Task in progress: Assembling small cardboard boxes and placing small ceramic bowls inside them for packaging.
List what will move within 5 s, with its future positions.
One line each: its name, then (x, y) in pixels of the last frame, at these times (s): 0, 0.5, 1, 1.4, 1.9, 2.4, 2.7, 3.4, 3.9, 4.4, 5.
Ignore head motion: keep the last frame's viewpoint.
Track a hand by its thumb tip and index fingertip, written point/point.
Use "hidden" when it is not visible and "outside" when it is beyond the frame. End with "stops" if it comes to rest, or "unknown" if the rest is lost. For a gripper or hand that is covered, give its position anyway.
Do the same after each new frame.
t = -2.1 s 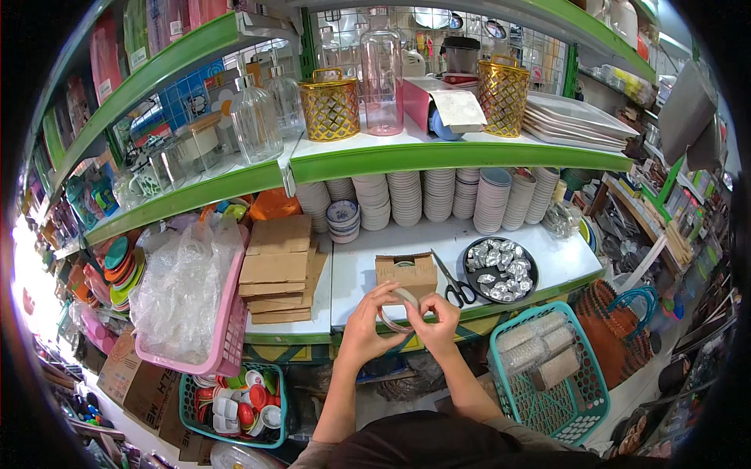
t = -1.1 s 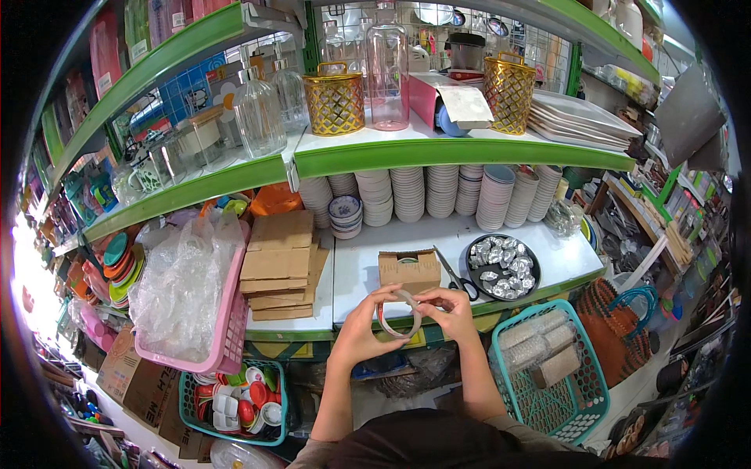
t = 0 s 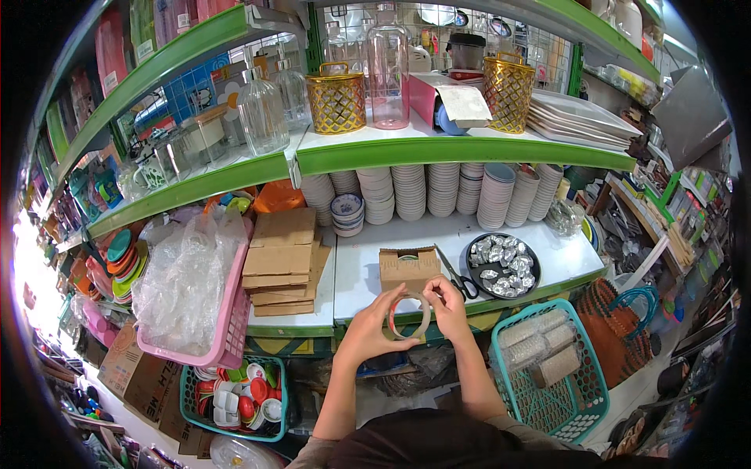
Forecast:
roll of clear tape: (410, 317) (416, 302) (405, 294) (402, 291) (403, 293) (395, 286) (391, 286) (393, 287) (389, 289) stops
left hand: (416, 342)/(404, 286) (424, 320)/(413, 288) (403, 276)/(403, 276) (399, 273)/(402, 279) (400, 277)/(398, 287) (403, 296)/(405, 287) (399, 297)/(399, 286) (398, 298)/(395, 285) (396, 299)/(390, 289) stops
right hand: (423, 292)/(425, 292) (425, 267)/(429, 267) (399, 242)/(402, 240) (392, 244)/(395, 242) (388, 249)/(389, 251) (390, 252)/(392, 251) (389, 255)/(391, 254) (389, 258)/(392, 256) (389, 258)/(391, 250) (386, 258)/(391, 253) (387, 266)/(390, 253)

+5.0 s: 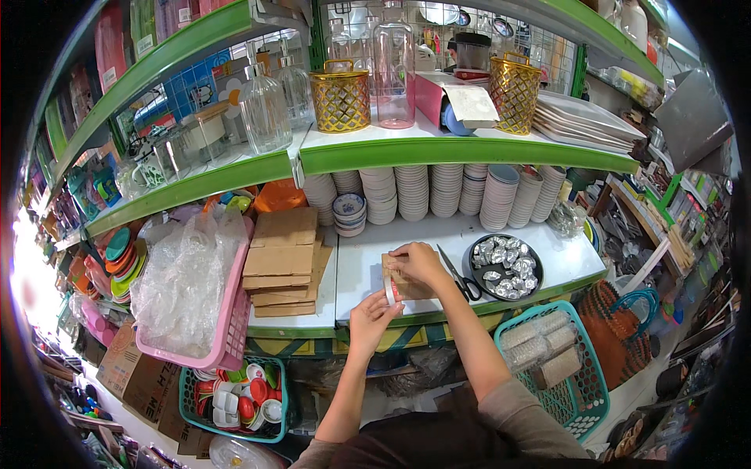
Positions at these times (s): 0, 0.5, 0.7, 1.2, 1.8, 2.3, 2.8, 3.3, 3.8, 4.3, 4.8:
black-handled scissors: (460, 279) (460, 279) (460, 279) (460, 279) (460, 279) (460, 279) (460, 279) (457, 274) (461, 278) (456, 280) (438, 281)
right hand: (391, 266)/(394, 254) (396, 268)/(394, 253) (391, 264)/(394, 254) (389, 269)/(394, 254) (390, 274)/(394, 255) (388, 256)/(394, 255) (421, 251)/(422, 250) (461, 291)/(461, 281) (460, 289)/(465, 274) (478, 297)/(472, 280) (463, 290)/(452, 277)

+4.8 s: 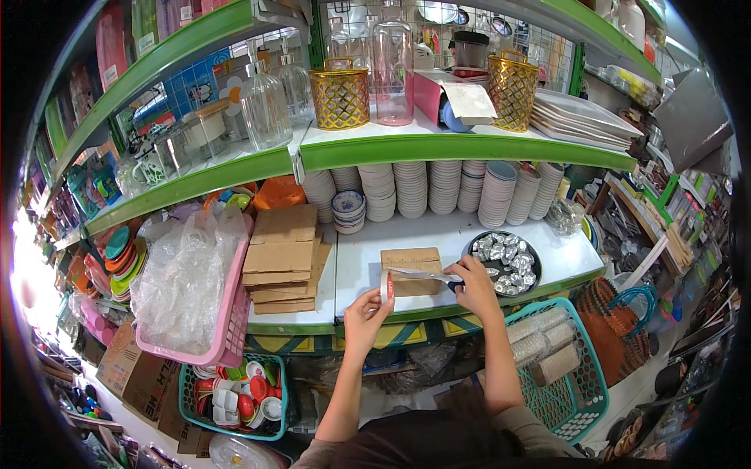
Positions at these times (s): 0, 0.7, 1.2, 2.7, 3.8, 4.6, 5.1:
roll of clear tape: (387, 287) (359, 298) (353, 298) (350, 286) stops
black-handled scissors: (437, 277) (431, 281) (456, 272) (447, 269) (449, 279) stops
left hand: (392, 302)/(386, 290) (363, 298)/(362, 296) (337, 294)/(341, 277) (370, 286)/(349, 275) (280, 320)/(271, 310) (205, 338)/(195, 331) (179, 322)/(185, 318)
right hand: (462, 286)/(451, 273) (456, 287)/(445, 276) (455, 285)/(460, 270) (446, 280)/(451, 271) (280, 310)/(271, 300) (214, 289)/(209, 282) (206, 301)/(182, 282)

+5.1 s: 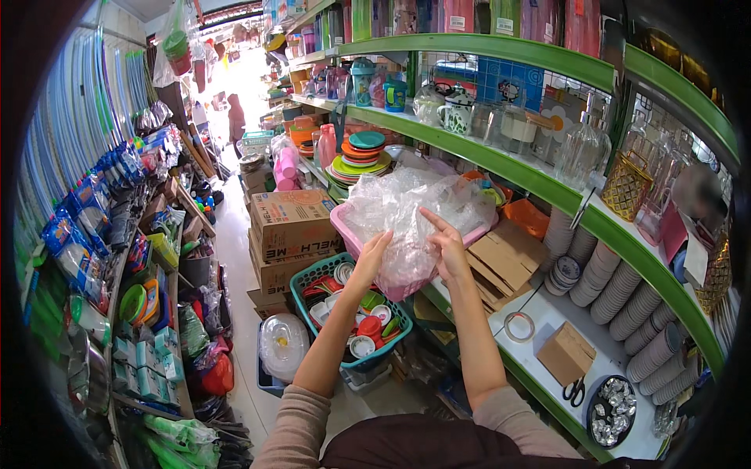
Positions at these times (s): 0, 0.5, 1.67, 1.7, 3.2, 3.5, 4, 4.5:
sheet of bubble wrap: (407, 249) (409, 274) (482, 277) (486, 278) (554, 352) (553, 350) (564, 344) (560, 343)
left hand: (391, 233)/(392, 235) (392, 230)/(393, 221) (469, 269)/(471, 263) (473, 271)/(475, 264) (568, 317)/(573, 299) (568, 318)/(572, 293) (577, 336)/(583, 319) (575, 336)/(576, 328)
right hand: (429, 241)/(421, 212) (425, 262)/(417, 258) (511, 273)/(516, 266) (515, 275)/(519, 268) (588, 336)/(593, 327) (586, 337)/(592, 326) (594, 333)/(595, 329) (579, 345)/(594, 324)

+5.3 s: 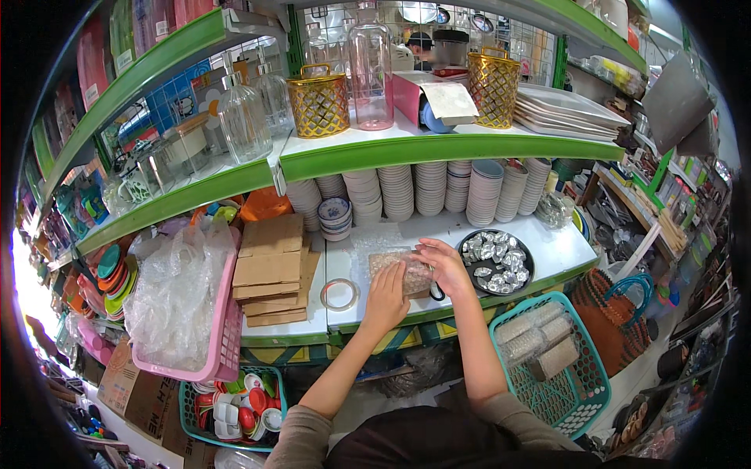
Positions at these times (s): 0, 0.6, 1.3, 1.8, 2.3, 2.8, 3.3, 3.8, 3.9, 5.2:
small cardboard box: (400, 273) (397, 273) (399, 274) (392, 276) (398, 277) (431, 268) (450, 260) (423, 238) (416, 240) (410, 232)
sheet of bubble wrap: (390, 260) (387, 261) (391, 264) (382, 264) (367, 251) (378, 265) (386, 279) (388, 283) stops
left hand: (409, 300)/(403, 262) (413, 301)/(403, 265) (365, 299)/(372, 274) (366, 293)/(368, 269) (346, 271)/(340, 254) (366, 291)/(370, 268) (386, 319)/(392, 311) (383, 328)/(396, 319) (382, 329)/(396, 320) (391, 328)/(407, 310)
right hand: (422, 254)/(421, 240) (413, 276)/(416, 255) (414, 292)/(420, 258) (397, 297)/(405, 268) (399, 298)/(411, 274) (425, 290)/(440, 270) (442, 280)/(457, 262) (420, 257)/(435, 236) (415, 258)/(426, 236) (412, 253)/(427, 231)

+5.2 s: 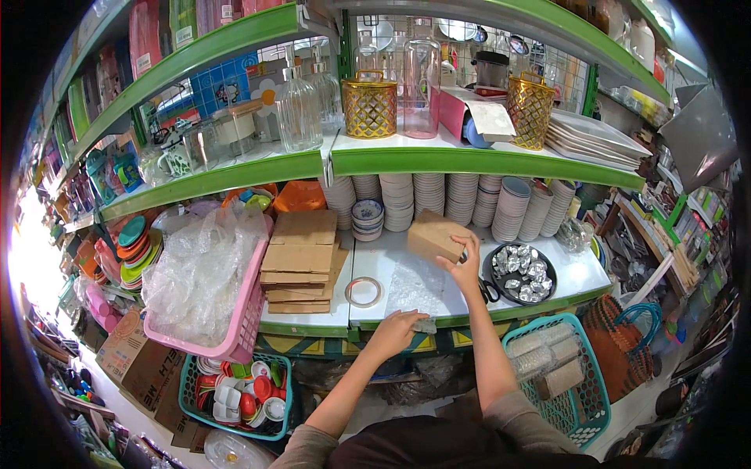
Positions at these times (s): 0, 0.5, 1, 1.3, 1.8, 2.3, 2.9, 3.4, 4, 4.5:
small cardboard box: (439, 239) (425, 264) (423, 266) (424, 268) (424, 267) (424, 269) (423, 284) stops
sheet of bubble wrap: (414, 288) (417, 301) (417, 303) (417, 304) (418, 302) (425, 295) (428, 282) (424, 278) (419, 280) (419, 280)
left hand: (410, 329)/(428, 314) (417, 335)/(434, 323) (420, 337)/(435, 330) (425, 335)/(436, 328) (410, 324)/(411, 318) (427, 300)/(429, 297) (427, 263)/(432, 258) (427, 257)/(425, 248) (413, 294)/(393, 258) (413, 294)/(403, 265)
right hand: (439, 260)/(454, 240) (430, 283)/(440, 259) (429, 284)/(437, 261) (430, 286)/(437, 262) (430, 286)/(436, 262) (431, 288)/(436, 263) (451, 277)/(441, 267) (433, 289)/(434, 271) (433, 289)/(435, 272) (434, 288)/(437, 265)

